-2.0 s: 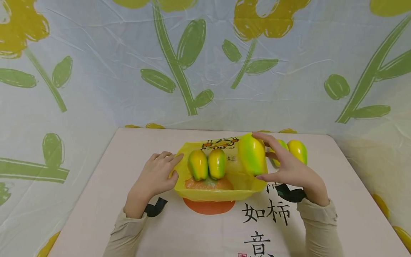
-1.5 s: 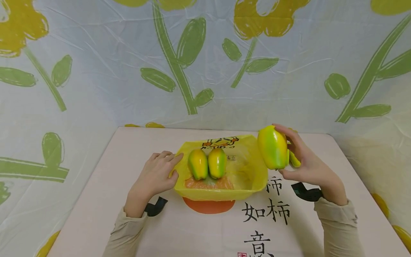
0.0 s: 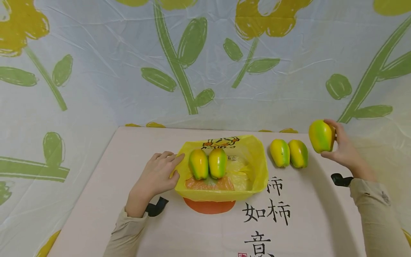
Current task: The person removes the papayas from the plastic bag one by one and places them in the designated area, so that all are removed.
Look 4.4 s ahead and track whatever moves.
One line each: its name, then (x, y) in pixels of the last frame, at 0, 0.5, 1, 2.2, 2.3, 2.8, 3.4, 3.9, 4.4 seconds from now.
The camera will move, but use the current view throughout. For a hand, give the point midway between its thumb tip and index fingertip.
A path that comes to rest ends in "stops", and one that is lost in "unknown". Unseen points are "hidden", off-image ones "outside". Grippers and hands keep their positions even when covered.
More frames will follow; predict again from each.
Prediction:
yellow-green papaya: (321, 137) (320, 144) (316, 151) stops
right hand: (326, 137) (326, 144) (318, 152) (316, 154) (316, 154) (321, 151) (311, 149) (299, 143) (271, 144)

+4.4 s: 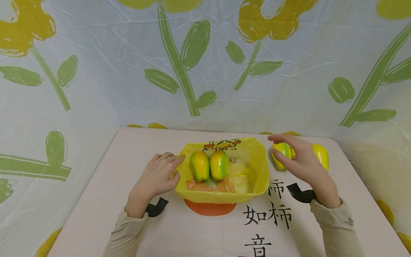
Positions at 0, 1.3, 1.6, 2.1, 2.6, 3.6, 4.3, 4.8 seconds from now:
yellow-green papaya: (218, 166) (218, 166) (218, 166) (218, 166) (219, 169) (220, 170) (223, 162) (233, 162)
right hand: (273, 146) (223, 159) (220, 161) (218, 165) (218, 171) (219, 172) (225, 161) (235, 163)

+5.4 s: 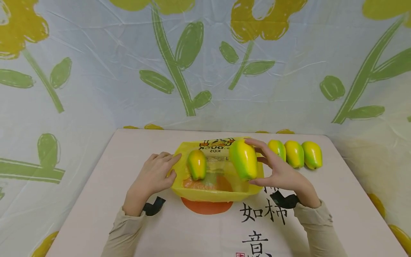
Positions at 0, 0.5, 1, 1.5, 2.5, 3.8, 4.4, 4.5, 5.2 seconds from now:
yellow-green papaya: (243, 159) (269, 161) (287, 166) (291, 173) (287, 184) stops
right hand: (249, 162) (275, 164) (294, 171) (300, 176) (292, 187) (291, 184) stops

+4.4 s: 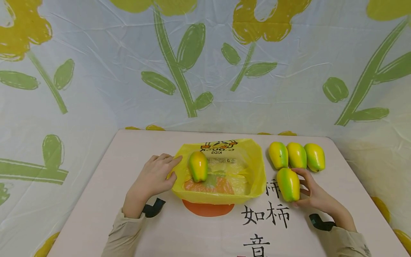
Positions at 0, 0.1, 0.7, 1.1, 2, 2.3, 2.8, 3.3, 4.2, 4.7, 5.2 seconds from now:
right hand: (294, 187) (294, 187) (294, 186) (293, 186) (293, 185) (292, 185) (293, 185) (296, 184) (291, 165) (276, 154) (245, 150)

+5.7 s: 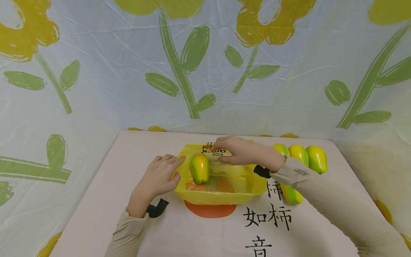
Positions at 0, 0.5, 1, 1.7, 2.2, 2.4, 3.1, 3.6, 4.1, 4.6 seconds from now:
yellow-green papaya: (200, 168) (199, 169) (197, 170) (198, 172) (202, 169) (205, 166) (220, 163) (244, 159) (263, 163) (272, 168)
right hand: (216, 158) (198, 168) (195, 170) (198, 175) (199, 171) (201, 167) (221, 164) (245, 160) (265, 164) (276, 171)

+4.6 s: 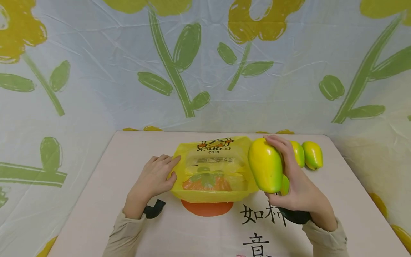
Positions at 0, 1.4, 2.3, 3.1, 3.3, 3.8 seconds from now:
yellow-green papaya: (265, 166) (313, 166) (314, 178) (308, 182) stops
right hand: (269, 168) (319, 168) (319, 180) (312, 183) stops

